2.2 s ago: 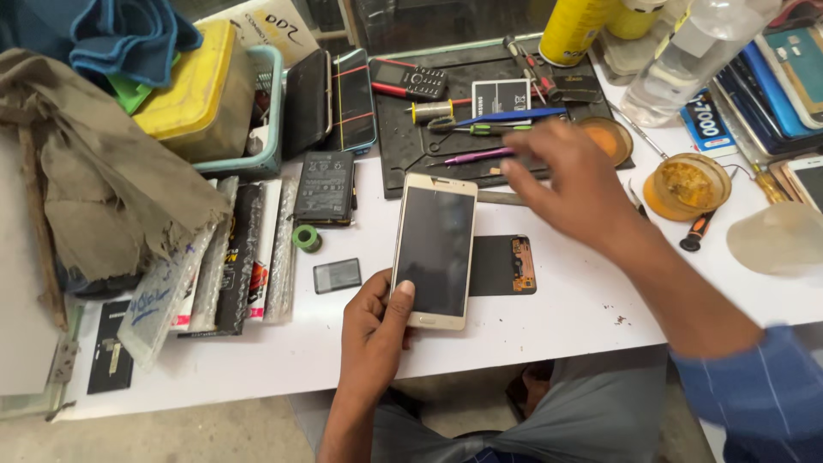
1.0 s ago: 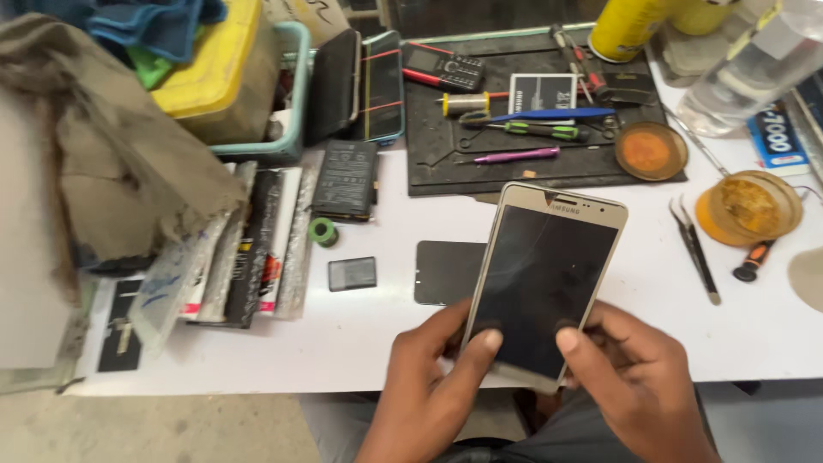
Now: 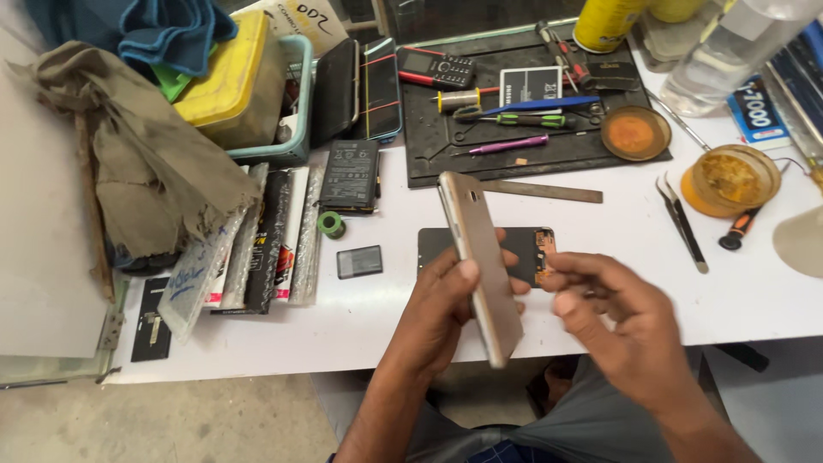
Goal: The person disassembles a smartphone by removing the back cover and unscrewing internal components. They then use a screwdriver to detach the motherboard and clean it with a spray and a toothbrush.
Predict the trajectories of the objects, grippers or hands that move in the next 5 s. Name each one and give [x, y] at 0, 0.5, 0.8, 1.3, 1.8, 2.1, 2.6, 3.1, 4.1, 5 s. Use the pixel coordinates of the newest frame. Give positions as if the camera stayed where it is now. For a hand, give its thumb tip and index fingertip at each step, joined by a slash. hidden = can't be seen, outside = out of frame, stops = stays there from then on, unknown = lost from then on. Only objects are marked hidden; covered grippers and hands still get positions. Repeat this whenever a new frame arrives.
smartphone body: [473, 270] [514, 260] [523, 260] [474, 249] [445, 252] [444, 257] [440, 259] [440, 260] [434, 265] [442, 255]
gold back cover: [486, 268] [483, 260] [482, 255] [480, 248] [457, 250] [454, 255] [450, 257] [449, 259] [441, 264] [449, 254]
orange and black screwdriver: [741, 226] [741, 226] [741, 226] [741, 226] [741, 226] [741, 226] hidden hidden hidden [719, 257]
left hand: [470, 262]/[498, 237] [540, 275]/[509, 231] [545, 274]/[513, 228] [475, 248]/[483, 237] [433, 245]/[470, 249] [431, 250]/[463, 252] [427, 251]/[459, 253] [425, 254]/[457, 250] [420, 258]/[451, 245] [419, 247]/[459, 244]
right hand: [558, 300]/[553, 262] [539, 325]/[529, 277] [549, 326]/[530, 268] [526, 261]/[520, 228] [497, 97]/[497, 93] [481, 90]/[479, 85] [537, 86]/[528, 78] [561, 121]/[555, 110] [715, 249]/[722, 243] [679, 253]/[671, 255]

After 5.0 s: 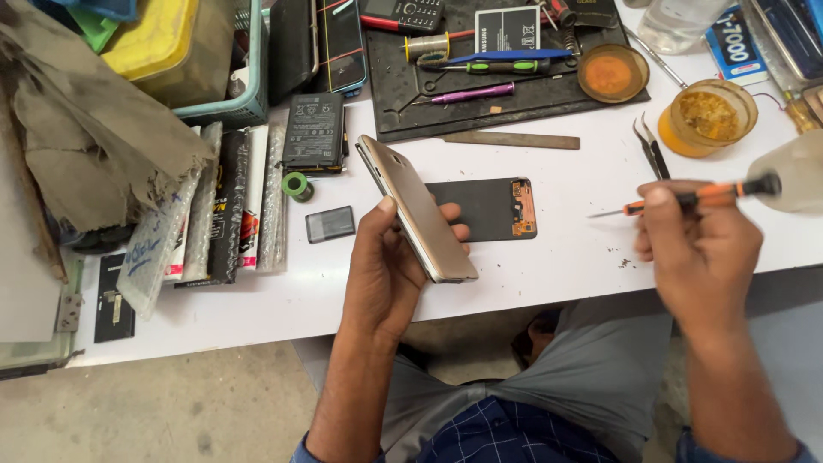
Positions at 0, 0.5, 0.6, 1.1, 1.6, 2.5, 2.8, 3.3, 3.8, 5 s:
smartphone body: [413, 211] [427, 202] [432, 201] [436, 205] [445, 202] [441, 211] [445, 212] [432, 219] [414, 210] [425, 217]
gold back cover: [420, 210] [432, 203] [437, 201] [444, 204] [451, 200] [463, 198] [470, 199] [529, 65] [507, 27] [520, 47]
white phone midframe: hidden hidden hidden hidden hidden hidden hidden [432, 219] [414, 210] [425, 217]
orange and black screwdriver: [694, 198] [569, 221] [528, 252] [539, 289] [515, 309] [540, 292] [538, 262] [593, 109] [547, 80] [622, 182]
left hand: [386, 203]/[431, 199] [384, 192]/[454, 180] [391, 191]/[456, 181] [419, 198]/[457, 200] [436, 200]/[462, 210] [441, 205]/[463, 204] [460, 215]/[459, 202] [407, 219]/[449, 192] [368, 213]/[439, 182] [370, 217]/[452, 192]
right hand: [655, 193]/[647, 198] [556, 234]/[541, 229] [513, 264]/[509, 240] [498, 269]/[495, 240] [494, 289]/[493, 226] [525, 239]/[520, 214] [524, 243]/[522, 213] [583, 110]/[585, 93] [511, 81]/[533, 67] [617, 173]/[567, 197]

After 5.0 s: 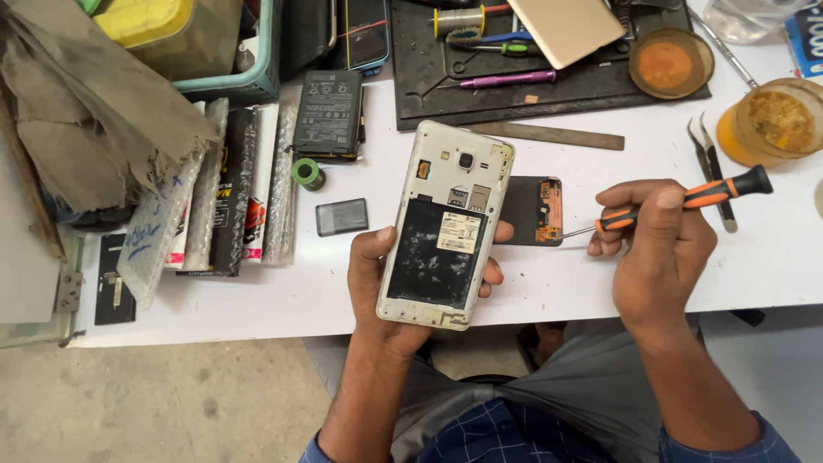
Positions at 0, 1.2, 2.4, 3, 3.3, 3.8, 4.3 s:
smartphone body: [445, 226] [451, 198] [465, 202] [469, 199] [468, 202] [446, 210] [445, 211]
white phone midframe: [445, 226] [455, 195] [470, 197] [476, 193] [475, 194] [455, 200] [453, 201]
orange and black screwdriver: [675, 203] [692, 364] [685, 322] [698, 314] [705, 283] [659, 359] [657, 380]
left hand: [384, 225]/[477, 199] [463, 208]/[436, 176] [486, 212]/[457, 180] [488, 211]/[455, 179] [486, 215]/[454, 181] [459, 213]/[462, 204] [440, 206]/[469, 211]
right hand: [673, 194]/[605, 211] [612, 331]/[620, 296] [608, 297]/[616, 268] [613, 282]/[622, 267] [622, 262]/[621, 255] [583, 326]/[590, 290] [583, 336]/[598, 306]

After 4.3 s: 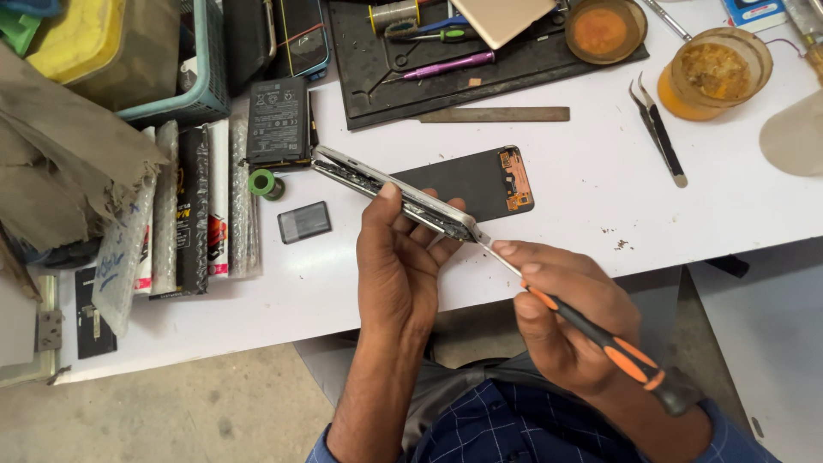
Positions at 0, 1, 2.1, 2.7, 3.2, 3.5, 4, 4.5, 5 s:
smartphone body: [392, 198] [405, 200] [419, 205] [425, 221] [424, 224] [431, 222] [425, 216] [414, 220] [411, 222]
white phone midframe: [399, 188] [413, 187] [426, 178] [439, 181] [438, 200] [466, 180] [483, 166] [497, 158] [524, 137]
orange and black screwdriver: [592, 331] [583, 323] [660, 197] [657, 286] [594, 312] [595, 294] [602, 277] [631, 250] [660, 236]
left hand: [384, 194]/[418, 196] [380, 187]/[425, 179] [388, 191]/[438, 185] [411, 220]/[443, 173] [433, 225]/[437, 172] [428, 230]/[447, 175] [412, 218]/[448, 173] [423, 250]/[432, 199] [418, 262]/[426, 209]
right hand: [523, 299]/[534, 269] [523, 280]/[545, 256] [586, 205]/[558, 200] [586, 270]/[571, 247] [520, 314]/[548, 248] [531, 260]/[546, 227] [547, 237]/[563, 215] [581, 216]/[581, 200] [612, 201]/[612, 185]

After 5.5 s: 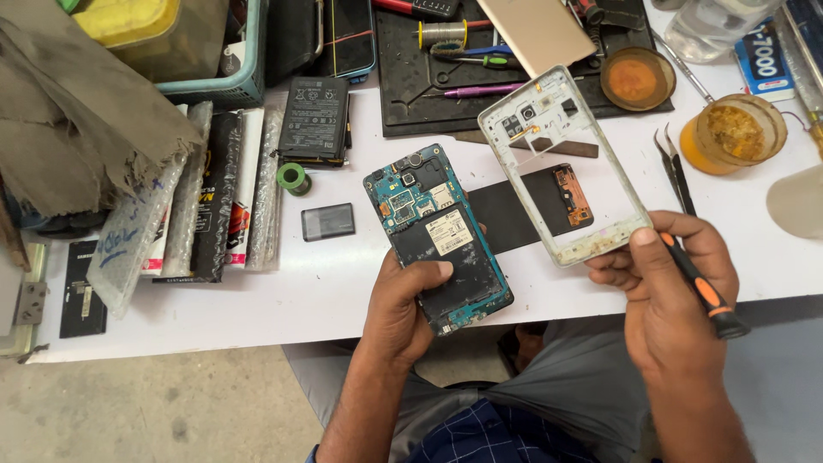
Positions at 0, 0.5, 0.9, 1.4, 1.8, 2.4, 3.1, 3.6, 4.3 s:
smartphone body: [437, 239] [438, 240] [437, 241] [439, 242] [441, 242] [443, 239] [476, 229] [555, 190] [556, 206]
white phone midframe: [563, 166] [571, 83] [567, 66] [559, 54] [523, 11] [521, 31] stops
orange and black screwdriver: [689, 273] [704, 188] [699, 166] [690, 146] [648, 49] [629, 148] [549, 268] [641, 238] [634, 251]
black display panel with copper flex: [525, 208] [525, 208] [525, 208] [525, 208] [525, 208] [525, 208] [525, 208] [511, 215] [458, 205]
left hand: [444, 271]/[456, 223] [448, 271]/[463, 221] [450, 274]/[465, 225] [452, 268]/[466, 228] [454, 266]/[462, 235] [459, 261]/[466, 232] [488, 275]/[496, 227] [484, 265]/[458, 188] [425, 248]/[399, 176]
right hand: [648, 235]/[649, 220] [657, 144]/[662, 137] [651, 134]/[656, 124] [643, 115]/[652, 102] [589, 19]/[592, 12] [563, 139]/[583, 102] [485, 310]/[522, 216] [587, 267]/[595, 196] [563, 283]/[613, 202]

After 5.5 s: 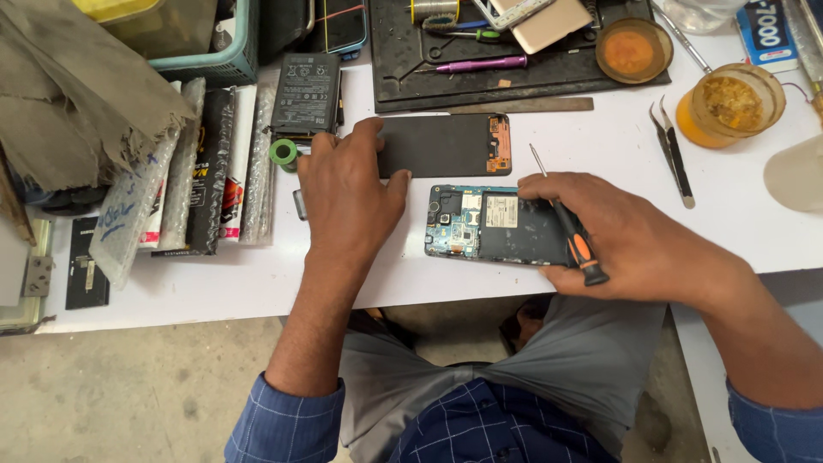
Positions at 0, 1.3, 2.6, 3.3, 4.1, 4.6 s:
smartphone body: [500, 226] [508, 211] stops
orange and black screwdriver: [570, 226] [695, 186] [688, 188] [684, 190] [684, 192] [696, 175]
left hand: [400, 177]/[379, 127] [425, 241]/[414, 160] [470, 246]/[461, 233] [472, 245]/[462, 236] [456, 221]/[441, 192] [431, 219]/[417, 193]
right hand: [548, 277]/[524, 191] [668, 180]/[633, 167] [625, 183]/[625, 166] [624, 185]/[625, 168] [624, 186]/[626, 166] [624, 175]/[628, 171]

